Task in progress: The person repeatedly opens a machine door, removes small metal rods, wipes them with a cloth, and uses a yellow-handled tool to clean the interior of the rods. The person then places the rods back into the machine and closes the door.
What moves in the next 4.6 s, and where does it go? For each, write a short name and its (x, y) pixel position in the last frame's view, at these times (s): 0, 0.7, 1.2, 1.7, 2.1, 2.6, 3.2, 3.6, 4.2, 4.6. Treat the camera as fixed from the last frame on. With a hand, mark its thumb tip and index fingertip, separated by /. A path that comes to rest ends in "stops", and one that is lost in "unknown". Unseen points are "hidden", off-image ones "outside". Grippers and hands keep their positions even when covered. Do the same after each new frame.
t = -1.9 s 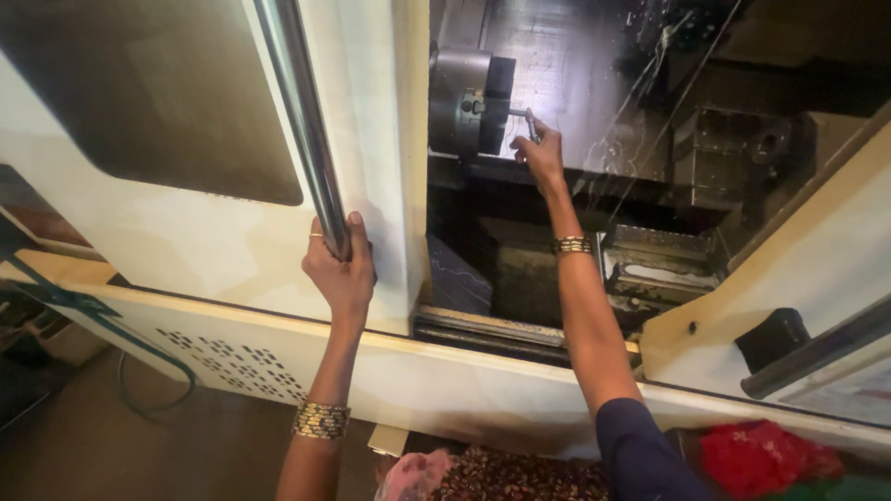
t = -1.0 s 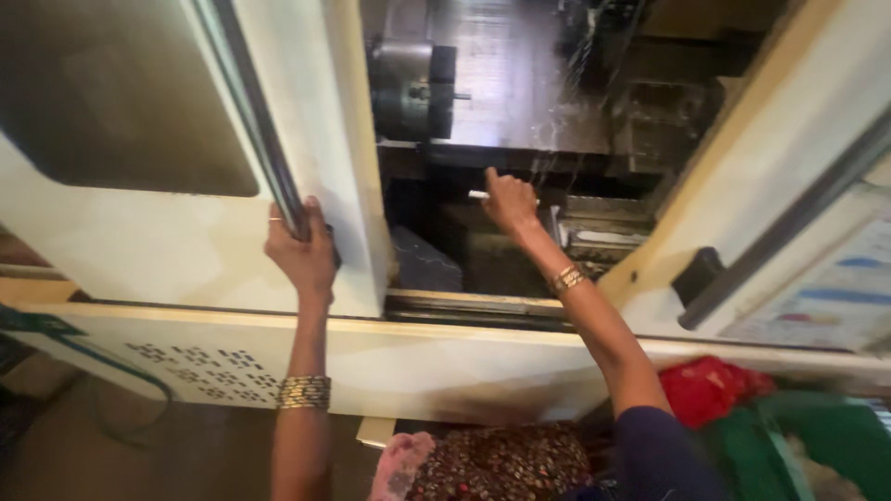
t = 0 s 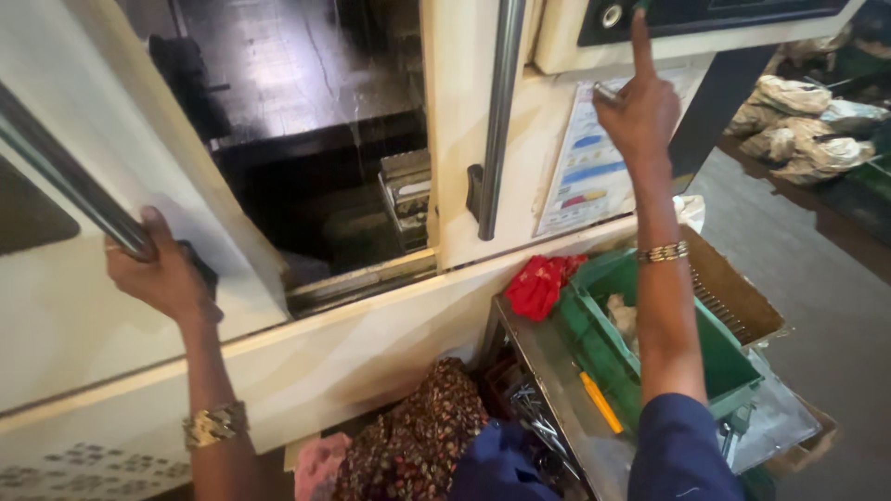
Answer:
cream sliding machine door with window: (91, 223) (212, 178) (252, 130) (272, 151) (266, 195) stops
small metal rod: (608, 95) (552, 230) (527, 290) (523, 289) (519, 288) (510, 304) (507, 301) (509, 290) (519, 288) (517, 291)
left hand: (151, 209)/(149, 227) (365, 174)/(358, 188) (422, 153)/(408, 161) (420, 170)/(386, 149) (448, 255)/(405, 244) (510, 300)/(499, 280) (503, 299)/(491, 287) (518, 306)/(488, 272) (525, 311)/(491, 268) (526, 313)/(484, 269)
right hand: (596, 93)/(646, 9) (601, 133)/(623, 89) (527, 299)/(533, 289) (520, 299)/(522, 292) (512, 295)/(520, 288) (511, 316)/(508, 299) (513, 309)/(510, 296) (513, 296)/(505, 286) stops

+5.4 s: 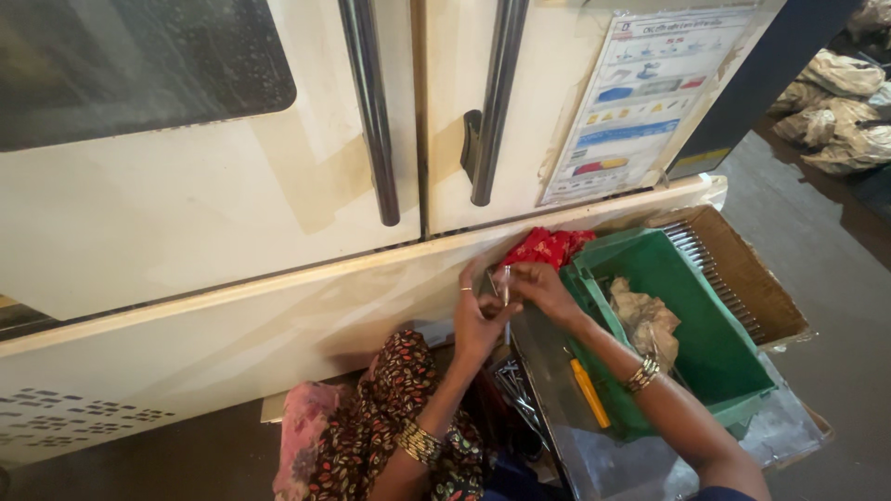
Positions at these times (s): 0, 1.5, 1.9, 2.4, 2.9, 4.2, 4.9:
left hand: (518, 308)/(475, 258) (510, 301)/(476, 252) (511, 299)/(477, 251) (506, 295)/(473, 249) (501, 300)/(485, 246) (505, 295)/(476, 254) (491, 282)/(478, 258)
right hand: (505, 281)/(498, 283) (508, 276)/(508, 291) (507, 275)/(507, 288) (504, 291)/(499, 275) (511, 274)/(509, 262) (508, 282)/(508, 248) (515, 261)/(510, 240)

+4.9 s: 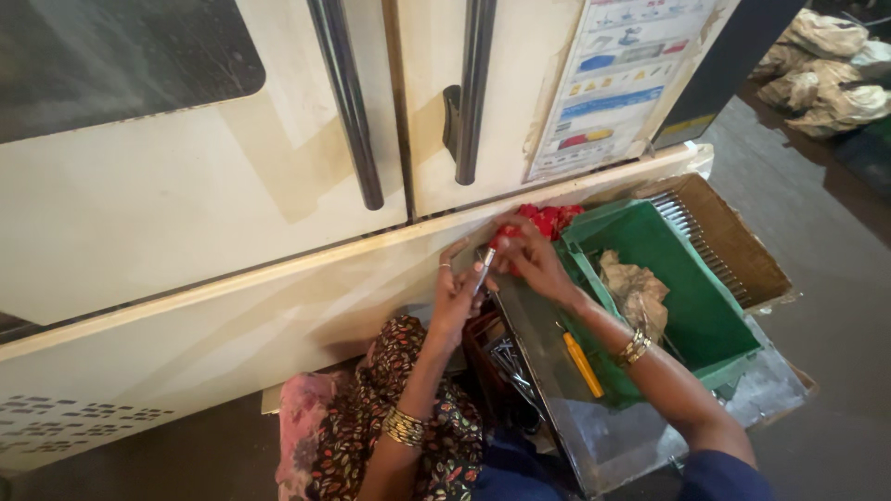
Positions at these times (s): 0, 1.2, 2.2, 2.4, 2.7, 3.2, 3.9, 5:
small metal rod: (483, 273) (469, 283) (470, 279) (467, 272) stops
yellow-handled tool: (581, 362) (520, 280) (501, 268) (505, 271) (504, 273) (498, 273) (505, 272) (506, 270)
left hand: (481, 265)/(467, 243) (467, 268)/(461, 238) (469, 265)/(456, 239) (482, 270)/(456, 240) (476, 267)/(448, 239) stops
right hand: (504, 243)/(498, 223) (514, 281)/(508, 259) (491, 274)/(488, 257) stops

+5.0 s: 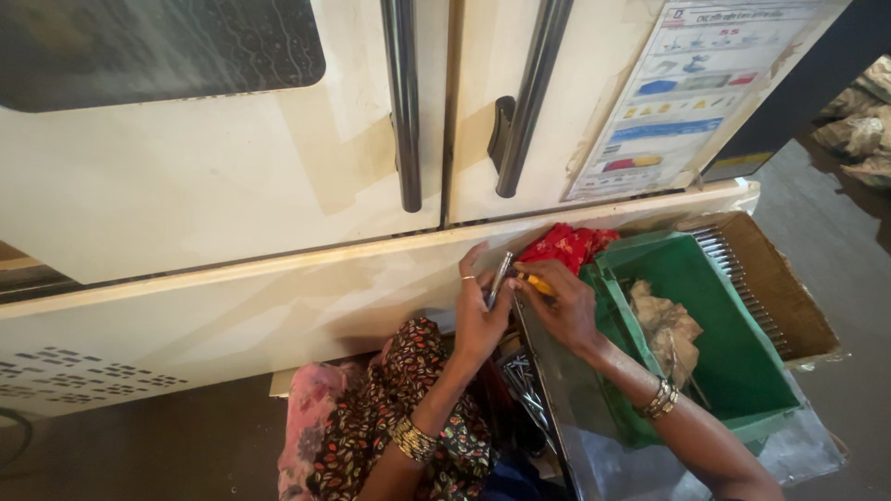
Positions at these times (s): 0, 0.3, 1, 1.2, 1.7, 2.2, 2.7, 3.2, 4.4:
small metal rod: (498, 280) (497, 280) (502, 286) (504, 292) (477, 282) (492, 285) (497, 286) (499, 287) (495, 279)
yellow-handled tool: (539, 284) (529, 294) (551, 284) (551, 284) (572, 276) (537, 319) (537, 320) (535, 322) (542, 311)
left hand: (511, 281)/(482, 242) (500, 279)/(475, 244) (512, 289)/(487, 242) (514, 299)/(492, 244) (478, 260)/(468, 239) (485, 264)/(487, 233) (492, 268)/(495, 234) (497, 271)/(497, 237) (503, 275)/(474, 235)
right hand: (518, 284)/(520, 266) (513, 294)/(515, 282) (518, 293)/(523, 257) (518, 295)/(515, 276) (540, 272)/(537, 266) (497, 339)/(503, 280) (501, 337)/(511, 287) (504, 333)/(512, 316) (509, 311)/(513, 289)

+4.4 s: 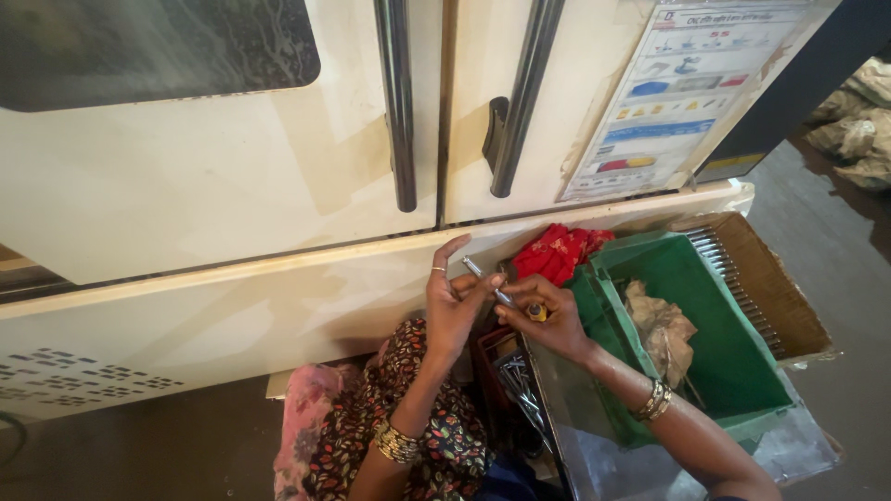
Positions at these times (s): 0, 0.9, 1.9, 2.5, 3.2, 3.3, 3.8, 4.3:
small metal rod: (489, 281) (499, 282) (493, 279) (520, 281) (503, 293) (500, 300) (500, 311) (497, 314)
yellow-handled tool: (536, 312) (536, 314) (538, 311) (557, 288) (544, 309) (543, 310) (572, 351) (570, 351)
left hand: (496, 277)/(468, 237) (499, 278)/(482, 243) (494, 275)/(476, 240) (521, 305)/(489, 254) (492, 292)/(466, 254) (486, 292)/(458, 262) (487, 298)/(456, 283) (483, 303)/(453, 287)
right hand: (504, 312)/(507, 290) (506, 312)/(517, 288) (504, 311)/(527, 308) (529, 277)/(520, 277) (541, 312)/(550, 311) (545, 314)/(552, 314) (544, 317)/(547, 314) (550, 323)/(552, 316)

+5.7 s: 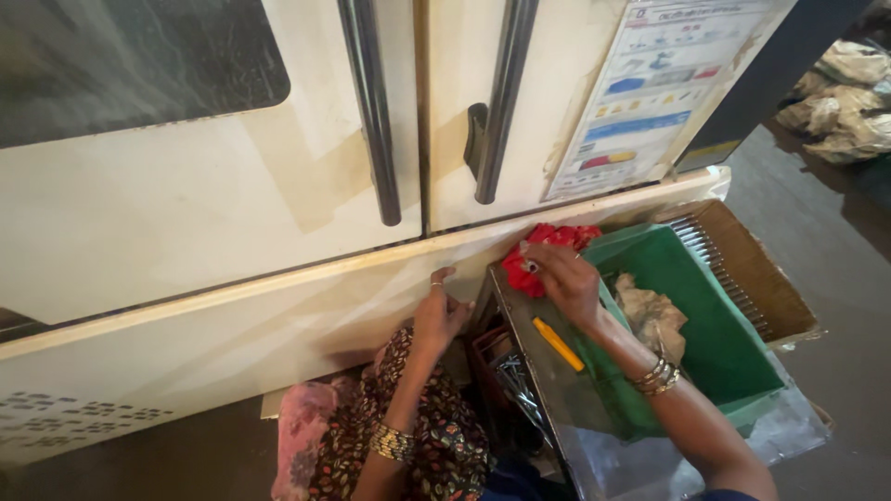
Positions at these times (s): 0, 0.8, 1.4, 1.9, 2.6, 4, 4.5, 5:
small metal rod: (529, 262) (529, 257) (445, 288) (369, 316) outside outside outside outside
left hand: (470, 303)/(449, 269) (473, 304)/(457, 274) (467, 297)/(451, 283) (382, 331)/(368, 282) outside/(160, 497) outside (102, 478)/(123, 474) (122, 472)/(144, 472)
right hand: (539, 267)/(529, 252) (541, 264)/(531, 248) (534, 270)/(528, 261) (394, 315)/(385, 298) (392, 322)/(382, 309) (373, 321)/(374, 307) (358, 349)/(354, 339) (351, 352)/(347, 342)

